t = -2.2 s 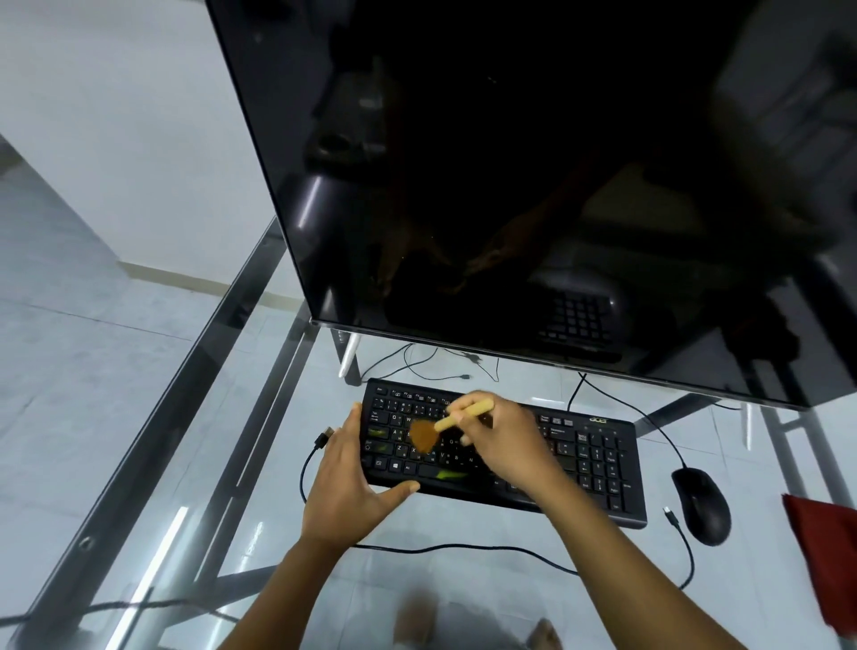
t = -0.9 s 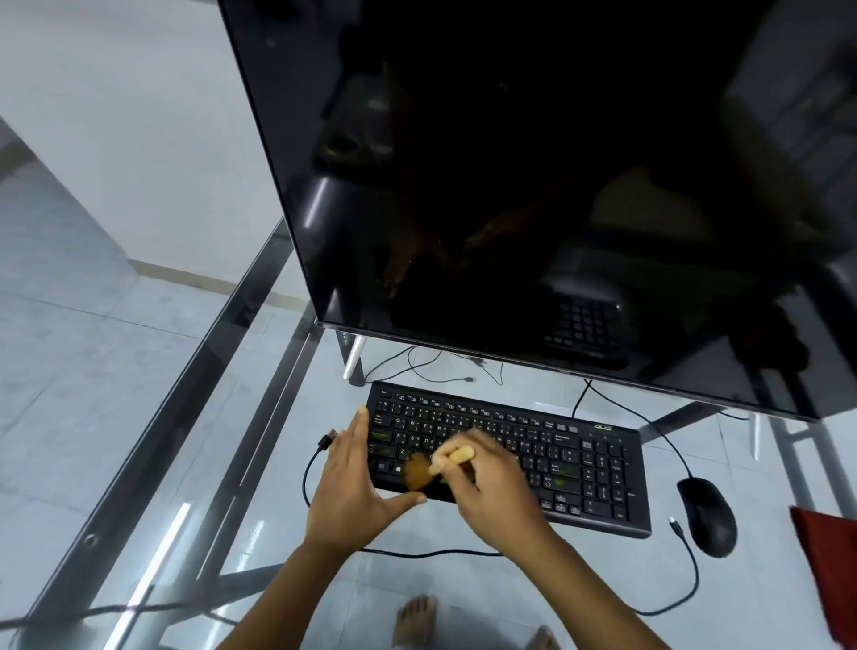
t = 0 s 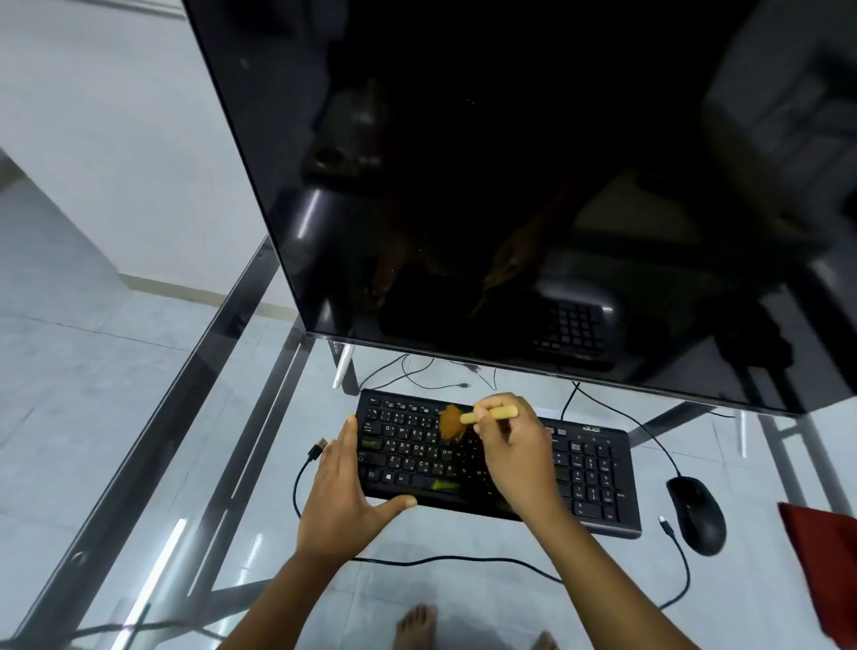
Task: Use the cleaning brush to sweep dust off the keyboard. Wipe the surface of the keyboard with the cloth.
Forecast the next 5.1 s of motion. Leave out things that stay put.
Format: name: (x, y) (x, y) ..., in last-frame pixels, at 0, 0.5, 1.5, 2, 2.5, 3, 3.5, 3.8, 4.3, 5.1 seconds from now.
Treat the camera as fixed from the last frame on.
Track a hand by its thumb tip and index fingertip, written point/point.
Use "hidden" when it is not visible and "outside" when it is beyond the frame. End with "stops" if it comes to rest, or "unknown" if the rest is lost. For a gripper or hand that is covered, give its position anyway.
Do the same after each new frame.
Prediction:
yellow-handled cleaning brush: (479, 417) (442, 391) (542, 486) (529, 449) (486, 436) (512, 431) (578, 437) (603, 452) (639, 471) (816, 542)
left hand: (418, 497)/(354, 413) (417, 497)/(354, 415) (463, 453)/(448, 404) (465, 459)/(450, 406) (476, 473)/(446, 405) (481, 473)/(445, 403) (522, 494)/(495, 427) (558, 518)/(531, 440) (583, 524)/(536, 422) (718, 514)/(680, 431)
right hand: (481, 412)/(472, 415) (441, 390)/(431, 393) (546, 473)/(542, 476) (534, 439)/(527, 443) (492, 425)/(483, 427) (520, 426)/(512, 427) (581, 436)/(578, 431) (610, 449)/(603, 445) (651, 464)/(642, 463) (815, 553)/(825, 559)

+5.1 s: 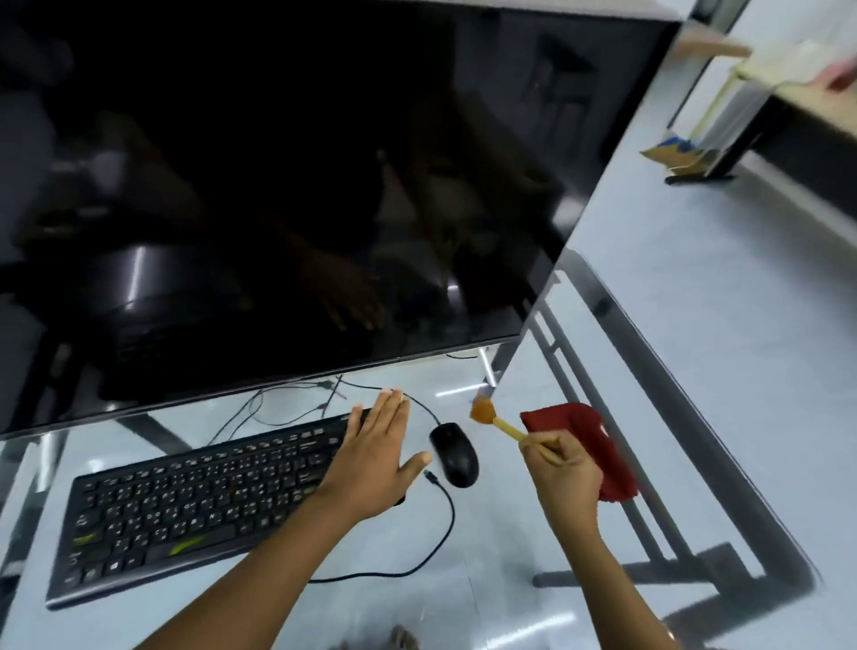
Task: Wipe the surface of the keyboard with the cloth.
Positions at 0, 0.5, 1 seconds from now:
yellow-handled cleaning brush: (522, 438) (526, 472) (526, 472)
red cloth: (589, 442) (577, 442) (565, 440)
left hand: (433, 452)/(405, 389) (498, 460)/(482, 402) (418, 463)/(393, 405)
right hand: (527, 447)/(527, 450) (548, 453)/(552, 442) (535, 412)/(536, 411)

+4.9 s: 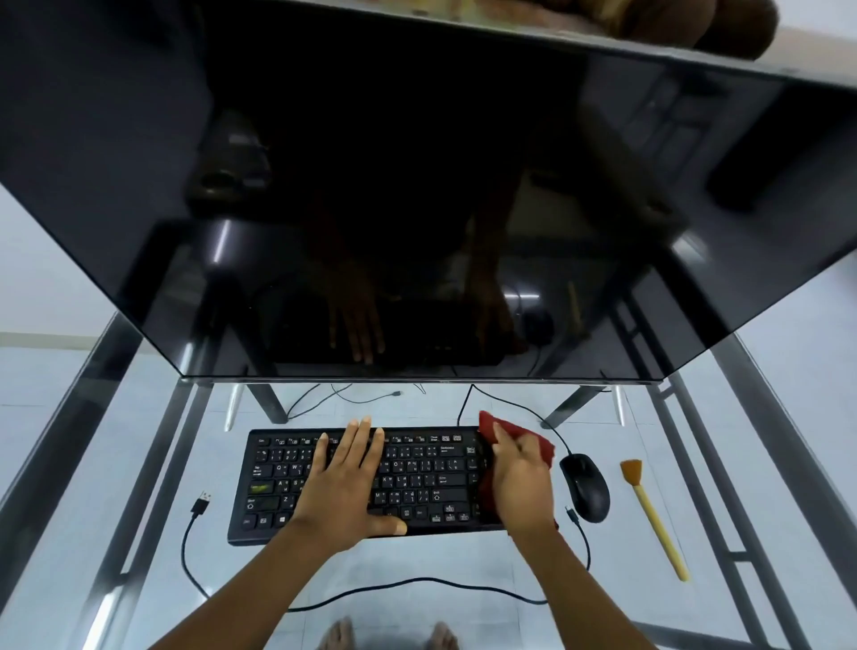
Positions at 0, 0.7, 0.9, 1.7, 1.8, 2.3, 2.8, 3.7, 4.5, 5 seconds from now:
red cloth: (512, 460) (512, 496) (479, 520) (499, 462) (500, 462) (458, 469) (504, 484) (433, 475) (339, 478) (410, 507)
left hand: (411, 522)/(377, 423) (410, 526)/(377, 423) (410, 524)/(376, 423) (413, 523)/(377, 426) (414, 521)/(375, 435) (411, 525)/(378, 422) (410, 523)/(376, 423) (299, 533)/(268, 409) (284, 539)/(247, 423) (282, 537)/(251, 428)
right hand: (501, 453)/(495, 419) (480, 504)/(463, 469) (456, 549)/(428, 510) (457, 443)/(466, 452) (468, 432)/(468, 432) (424, 471)/(411, 439) (481, 489)/(473, 450) (400, 480)/(397, 438) (310, 494)/(290, 451) (414, 554)/(369, 512)

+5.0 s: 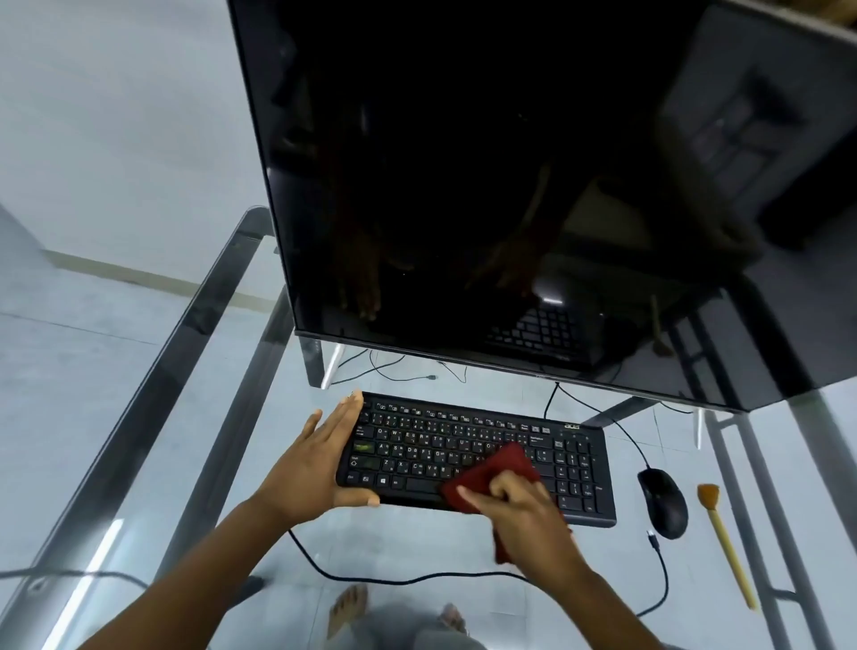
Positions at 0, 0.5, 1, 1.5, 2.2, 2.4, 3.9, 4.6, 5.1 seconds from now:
red cloth: (499, 493) (519, 506) (458, 475) (402, 448) (390, 422) (405, 439) (412, 442) (413, 470) (441, 475)
left hand: (387, 500)/(362, 391) (386, 501)/(362, 391) (386, 499)/(360, 391) (382, 498)/(358, 390) (383, 496)/(352, 388) (383, 497)/(352, 389) (384, 498)/(354, 388) (376, 518)/(358, 393) (378, 501)/(358, 390)
right hand: (497, 538)/(461, 491) (506, 536)/(478, 499) (423, 490)/(408, 454) (375, 447)/(368, 448) (375, 432)/(354, 419) (390, 464)/(359, 449) (396, 458)/(363, 444) (391, 521)/(357, 495) (392, 500)/(412, 504)

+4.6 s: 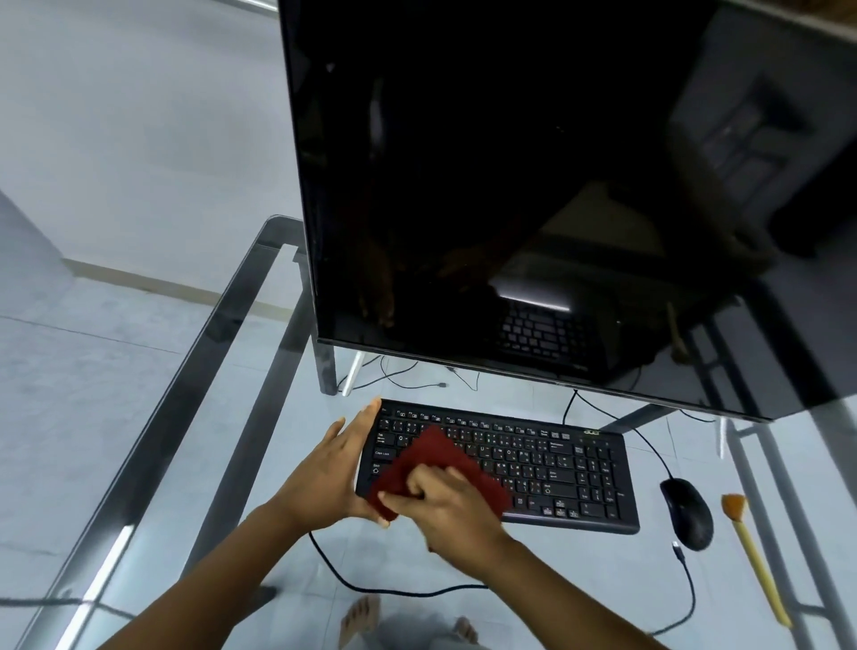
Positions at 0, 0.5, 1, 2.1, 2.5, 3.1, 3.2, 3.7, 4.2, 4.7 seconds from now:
red cloth: (435, 477) (465, 482) (419, 452) (466, 441) (458, 455) (424, 491) (453, 497) (448, 470) (427, 450) (433, 427)
left hand: (400, 525)/(381, 399) (402, 508)/(381, 396) (400, 507)/(374, 396) (400, 511)/(378, 397) stops
right hand: (413, 529)/(380, 502) (416, 508)/(435, 512) (381, 475)/(391, 470) (437, 431)/(438, 397) (427, 467)/(404, 442) (395, 517)/(366, 501) (432, 536)/(398, 516) (415, 460)/(408, 432) (397, 461)/(387, 431) (426, 419)/(409, 393)

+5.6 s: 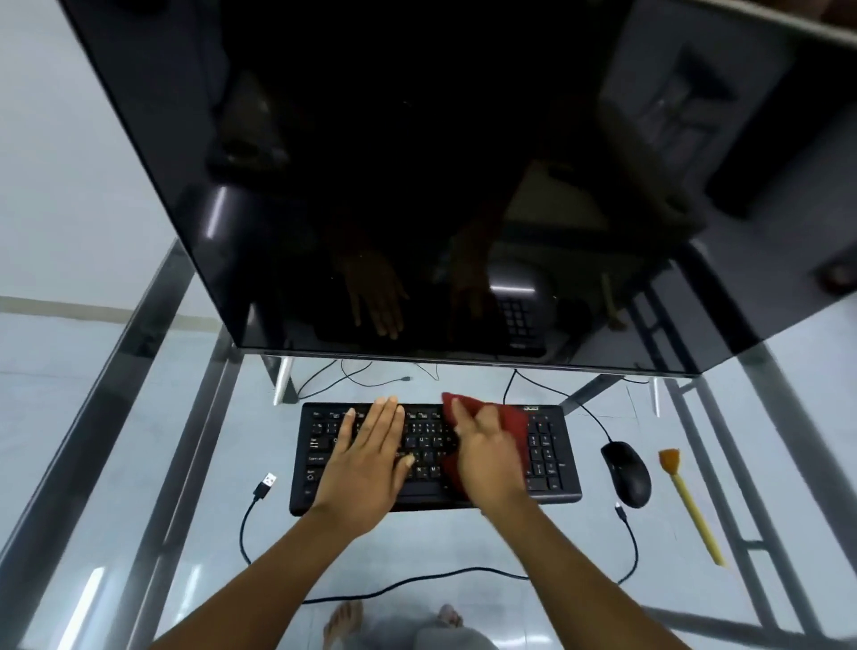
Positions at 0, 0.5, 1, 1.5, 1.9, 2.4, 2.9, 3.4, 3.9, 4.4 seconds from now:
red cloth: (485, 436) (476, 452) (562, 446) (544, 454) (552, 473) (584, 485) (542, 481) (568, 488) (554, 438) (526, 440)
left hand: (407, 454)/(395, 412) (439, 458)/(426, 416) (459, 466)/(435, 419) (459, 469)/(436, 421) (460, 470)/(439, 420) (463, 470)/(440, 420) (463, 470)/(440, 420) (474, 482)/(440, 421) stops
right hand: (470, 439)/(458, 394) (456, 458)/(436, 425) (552, 423)/(544, 391) (526, 451)/(513, 418) (528, 492)/(538, 485) (555, 493)/(527, 470) (514, 483)/(507, 480) (569, 442)/(566, 421) (543, 429)/(534, 397) (500, 441)/(483, 403)

